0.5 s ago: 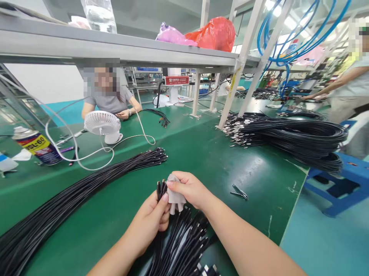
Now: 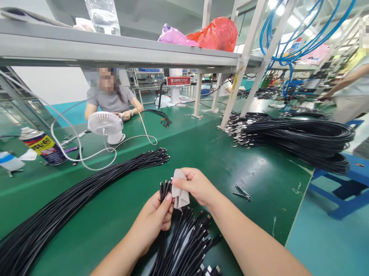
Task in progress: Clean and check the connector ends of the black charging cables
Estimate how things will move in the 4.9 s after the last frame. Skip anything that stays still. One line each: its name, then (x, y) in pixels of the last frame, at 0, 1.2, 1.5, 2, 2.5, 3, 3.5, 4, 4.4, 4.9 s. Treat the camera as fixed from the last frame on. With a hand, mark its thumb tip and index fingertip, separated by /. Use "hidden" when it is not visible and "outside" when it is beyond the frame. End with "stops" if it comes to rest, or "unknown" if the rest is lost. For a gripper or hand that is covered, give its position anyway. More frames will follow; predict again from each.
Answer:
light grey wiping cloth: (180, 190) (182, 191) (182, 196) (181, 197) (181, 195) (184, 183) (179, 173) (175, 179) (176, 190) (176, 189)
left hand: (175, 192)/(171, 204) (172, 191)/(170, 204) (172, 190)/(171, 204) (170, 188)/(169, 200) (170, 187)/(170, 197) (174, 192)/(174, 203) (173, 191)/(173, 203) (174, 193)/(175, 204) (174, 192)/(175, 204) (173, 189)/(172, 201)
right hand: (170, 180)/(176, 183) (170, 181)/(176, 186) (170, 183)/(172, 193) (170, 180)/(170, 190) (171, 179)/(171, 185) (181, 168)/(176, 182) (183, 170)/(170, 178) (174, 182)/(172, 185) (167, 183)/(176, 189) (169, 179)/(174, 186)

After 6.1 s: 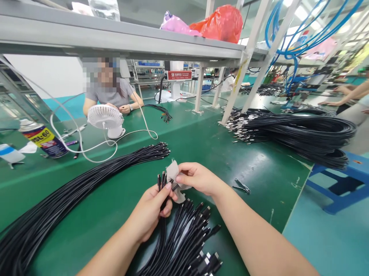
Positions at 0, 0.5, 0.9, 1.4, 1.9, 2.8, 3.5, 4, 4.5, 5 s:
light grey wiping cloth: (175, 178) (176, 183) (177, 187) (176, 183) (178, 183) (178, 176) (183, 168) (175, 176) (175, 180) (176, 181)
left hand: (175, 182)/(174, 195) (174, 182)/(173, 195) (175, 182)/(174, 196) (173, 181)/(172, 194) (174, 181)/(172, 195) (172, 180)/(170, 192) (167, 177)/(165, 188) (166, 178)/(164, 188) (167, 179)/(167, 191) (168, 178)/(167, 191)
right hand: (175, 177)/(172, 177) (171, 185)/(171, 183) (171, 188)/(175, 185) (169, 182)/(172, 178) (173, 169)/(178, 176) (181, 162)/(184, 172) (184, 154)/(180, 161) (176, 166)/(171, 163) (169, 176)/(177, 166) (168, 178)/(170, 180)

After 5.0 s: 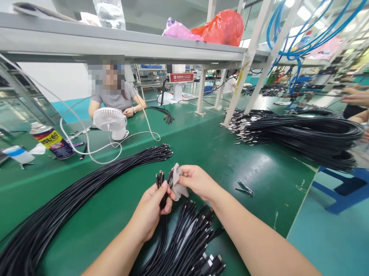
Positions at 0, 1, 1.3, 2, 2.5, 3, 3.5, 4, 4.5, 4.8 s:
light grey wiping cloth: (179, 182) (182, 183) (182, 183) (181, 176) (186, 170) (182, 185) (186, 183) (184, 187) (182, 184) (182, 180)
left hand: (171, 180)/(170, 192) (176, 183)/(177, 187) (178, 185)/(178, 191) (181, 186)/(180, 195) (179, 185)/(176, 198) (185, 193)/(177, 195) (184, 192)/(172, 197) (183, 191)/(174, 198) (182, 191)/(174, 194) (183, 194)/(166, 197)
right hand: (171, 179)/(173, 181) (175, 173)/(175, 179) (174, 174)/(176, 178) (179, 172)/(184, 180) (184, 165)/(190, 175) (174, 188)/(179, 186) (174, 186)/(183, 184) (174, 185)/(178, 189) (172, 180)/(177, 185) (172, 179)/(178, 181)

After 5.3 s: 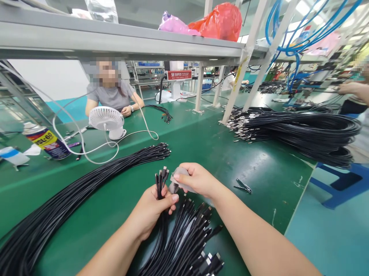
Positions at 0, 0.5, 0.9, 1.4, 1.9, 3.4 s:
light grey wiping cloth: (179, 179) (179, 173) (176, 181) (178, 180) (178, 186) (177, 183)
right hand: (171, 177)/(179, 181) (178, 171)/(182, 177) (170, 181)/(175, 184) (169, 184)/(177, 185) (169, 189)/(174, 190) (169, 186)/(176, 188)

